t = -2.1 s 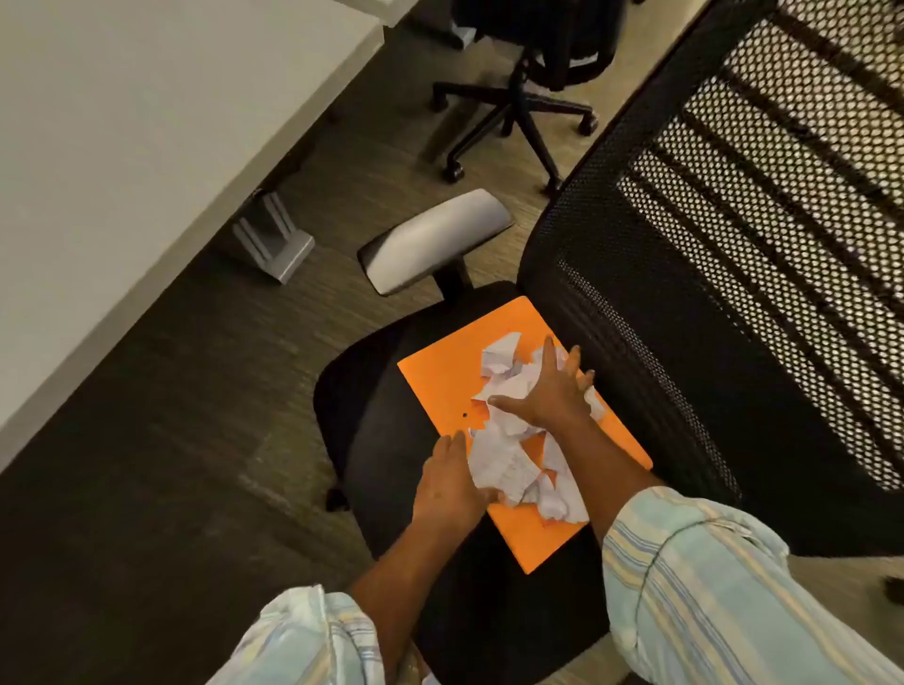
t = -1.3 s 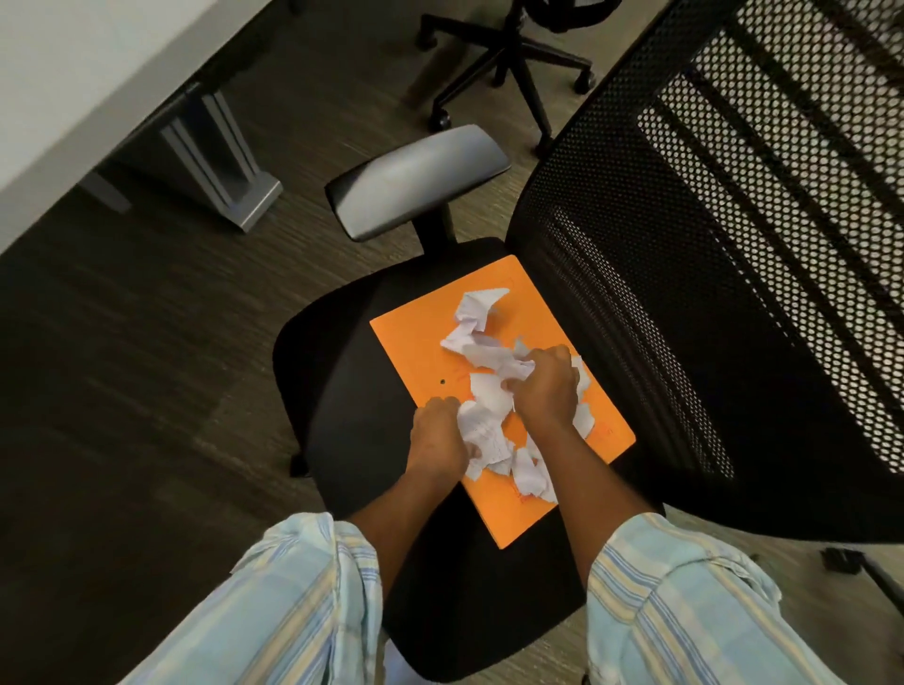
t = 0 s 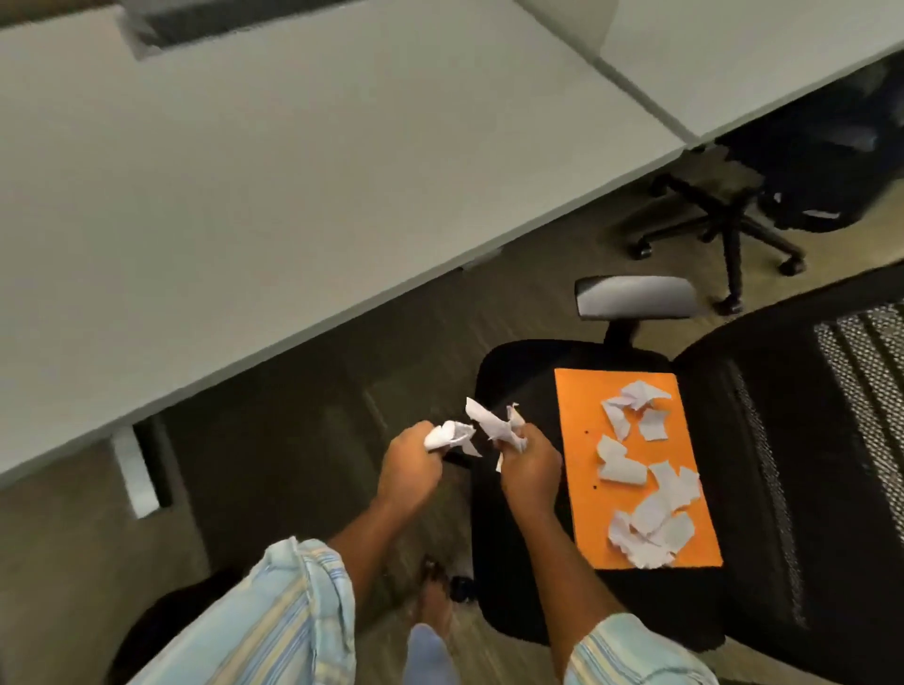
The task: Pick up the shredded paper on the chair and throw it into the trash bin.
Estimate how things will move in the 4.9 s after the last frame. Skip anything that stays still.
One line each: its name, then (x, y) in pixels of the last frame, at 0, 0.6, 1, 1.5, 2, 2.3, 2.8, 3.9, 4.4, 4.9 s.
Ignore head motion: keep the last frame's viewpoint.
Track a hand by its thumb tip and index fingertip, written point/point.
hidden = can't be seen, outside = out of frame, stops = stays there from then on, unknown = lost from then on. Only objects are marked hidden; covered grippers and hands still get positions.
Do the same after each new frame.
bunch of white paper scraps: (451, 438) (254, 544) (160, 654) outside (168, 675) (189, 658) (189, 658) hidden hidden hidden
bunch of white paper scraps: (497, 425) (298, 508) (193, 598) (170, 654) (180, 632) (207, 638) (207, 638) hidden hidden hidden
left hand: (429, 449)/(437, 451) (227, 569)/(225, 565) (118, 683)/outside outside outside outside outside (360, 525)/(352, 537) (537, 478)/(527, 459) (624, 479)/(643, 439)
right hand: (505, 439)/(498, 431) (300, 524)/(287, 512) (188, 616)/(164, 616) (152, 661)/(145, 655) (139, 679)/(147, 663) (166, 684)/(180, 655) (149, 664)/(171, 664) (420, 492)/(446, 478) (573, 482)/(619, 484) (611, 532)/(692, 482)

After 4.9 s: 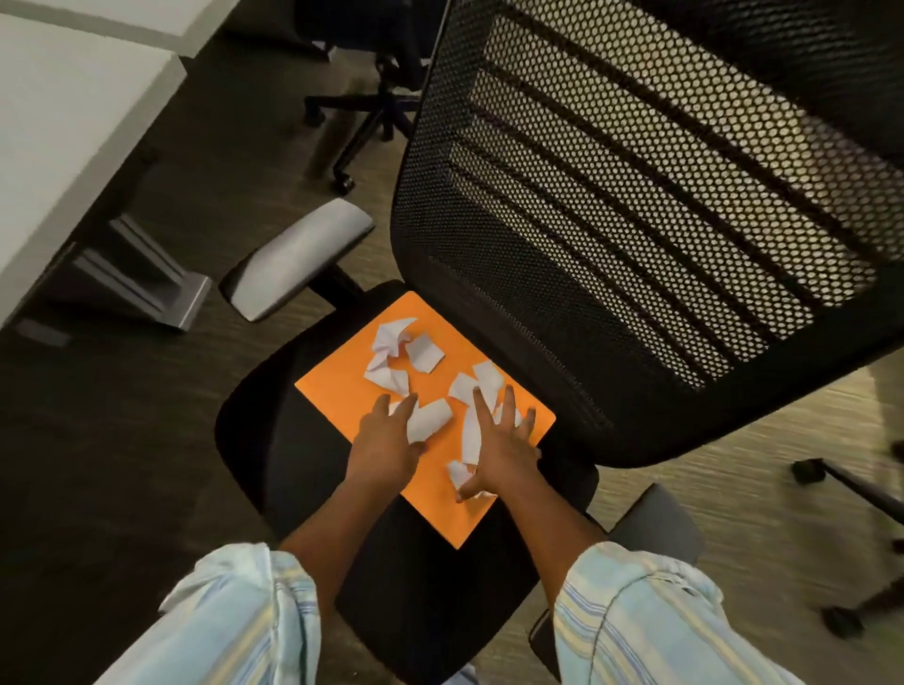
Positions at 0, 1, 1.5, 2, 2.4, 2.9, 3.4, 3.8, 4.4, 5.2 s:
bunch of white paper scraps: (425, 419) (412, 446) (364, 468) (235, 615) outside outside outside outside outside hidden
bunch of white paper scraps: (479, 421) (444, 447) (430, 439) (304, 548) outside outside outside outside outside hidden
left hand: (423, 443)/(411, 389) (390, 460)/(401, 442) (347, 491)/(349, 467) (219, 671)/(215, 627) outside outside outside outside outside outside
right hand: (454, 495)/(479, 387) (450, 453)/(448, 438) (451, 445)/(442, 436) (324, 564)/(307, 546) outside outside outside outside outside outside

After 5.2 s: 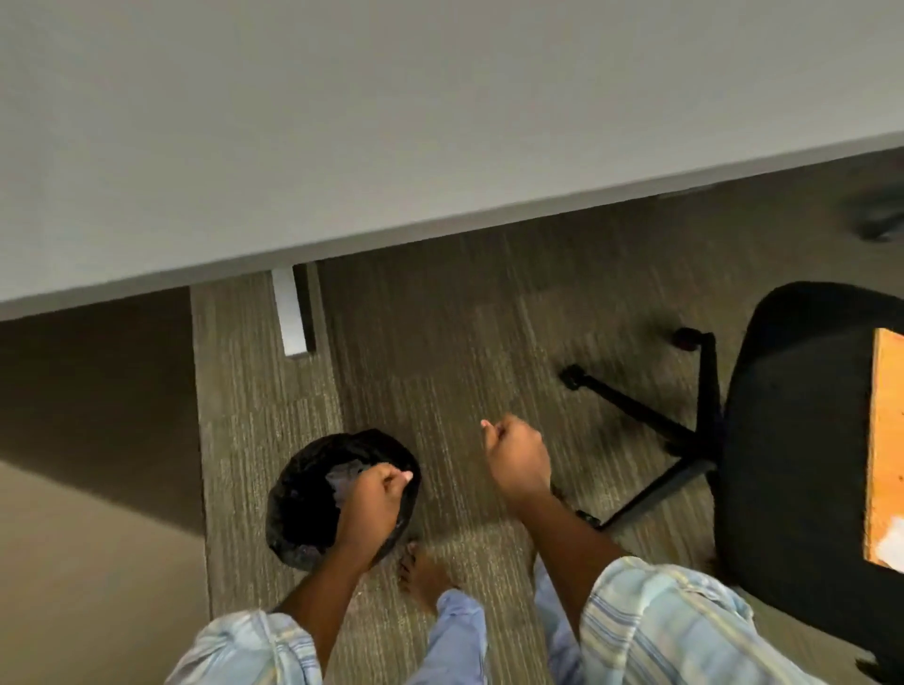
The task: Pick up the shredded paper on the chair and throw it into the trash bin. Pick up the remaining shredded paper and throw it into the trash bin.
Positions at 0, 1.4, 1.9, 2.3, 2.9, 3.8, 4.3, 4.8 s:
bunch of white paper scraps: outside outside outside outside outside (813, 383) (597, 407) (446, 465)
bunch of white paper scraps: (890, 545) (875, 529) (860, 526) outside outside (840, 409) (634, 404) (486, 449)
left hand: (405, 477)/(401, 497) (878, 429)/(868, 434) outside outside outside (852, 372)/(878, 369) (619, 410)/(627, 391) (441, 479)/(441, 463)
right hand: (489, 423)/(496, 441) outside outside outside outside outside (688, 400)/(683, 386) (498, 457)/(497, 438)

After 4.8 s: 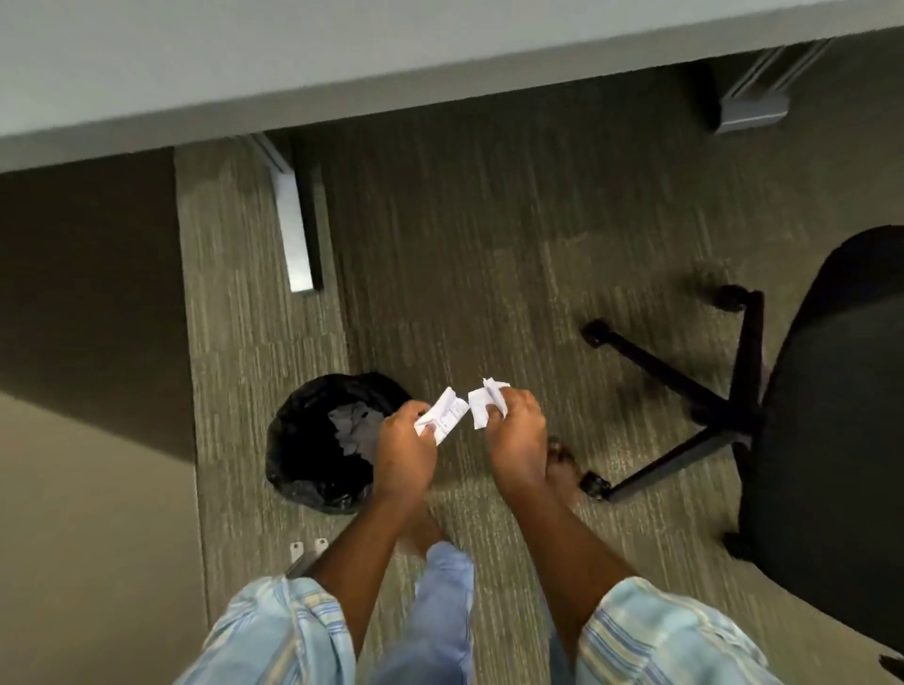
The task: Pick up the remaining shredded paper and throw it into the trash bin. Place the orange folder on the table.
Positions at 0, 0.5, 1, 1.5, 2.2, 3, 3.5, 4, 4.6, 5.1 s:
bunch of white paper scraps: (442, 414) (333, 448) (346, 435) (346, 435) (346, 435) hidden hidden hidden hidden hidden
bunch of white paper scraps: (487, 401) (388, 436) (361, 437) (361, 437) (361, 437) hidden hidden hidden hidden hidden
left hand: (428, 428)/(430, 411) (310, 454)/(307, 455) (311, 449)/(295, 448) (310, 433)/(311, 464) (497, 389)/(481, 430) (898, 419)/(867, 436) outside outside outside outside
right hand: (494, 409)/(495, 388) (371, 443)/(373, 428) (342, 449)/(344, 445) (340, 427)/(358, 433) (565, 399)/(568, 423) outside outside outside outside outside

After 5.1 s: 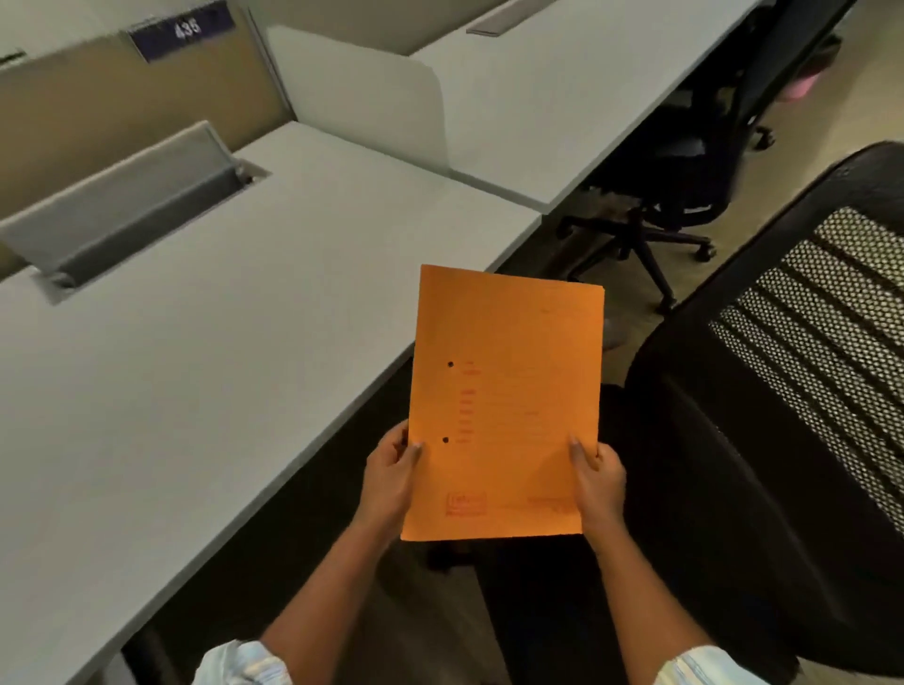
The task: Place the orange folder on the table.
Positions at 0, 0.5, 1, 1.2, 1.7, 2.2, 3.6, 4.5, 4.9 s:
orange folder: (506, 404) (285, 349) outside outside outside outside outside stops
left hand: (420, 438)/(425, 421) (120, 453)/(104, 431) outside outside outside outside outside outside outside
right hand: (572, 436)/(573, 442) (386, 367)/(400, 331) (50, 413)/(82, 339) outside outside outside outside/(23, 335) outside outside

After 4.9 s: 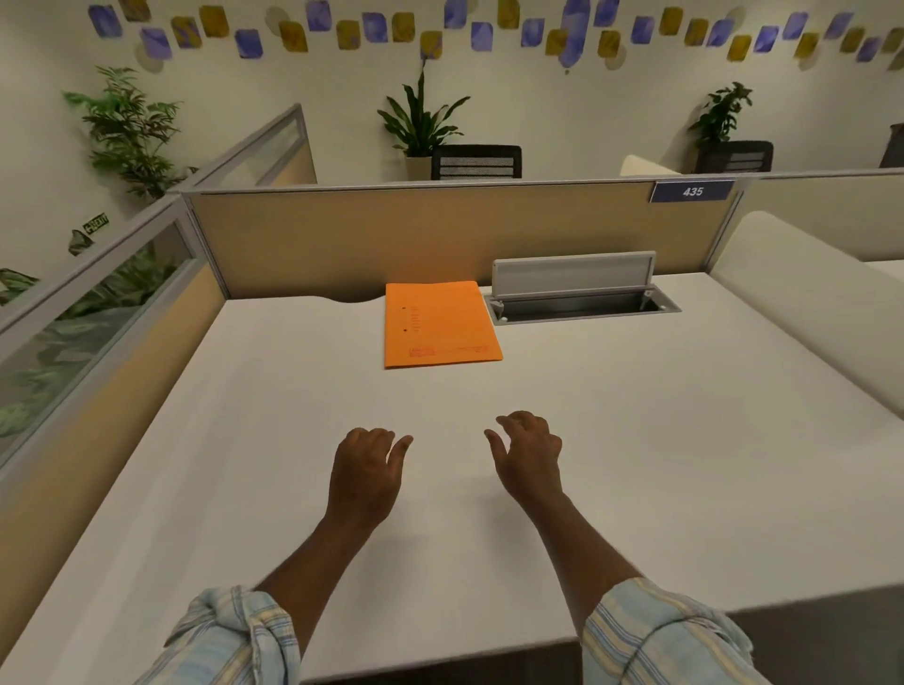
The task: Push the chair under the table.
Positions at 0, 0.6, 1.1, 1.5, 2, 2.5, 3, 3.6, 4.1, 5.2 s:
left hand: (405, 440)/(392, 451) (449, 595)/(450, 606) outside outside unknown
right hand: (492, 434)/(498, 422) (585, 564)/(577, 550) outside outside unknown

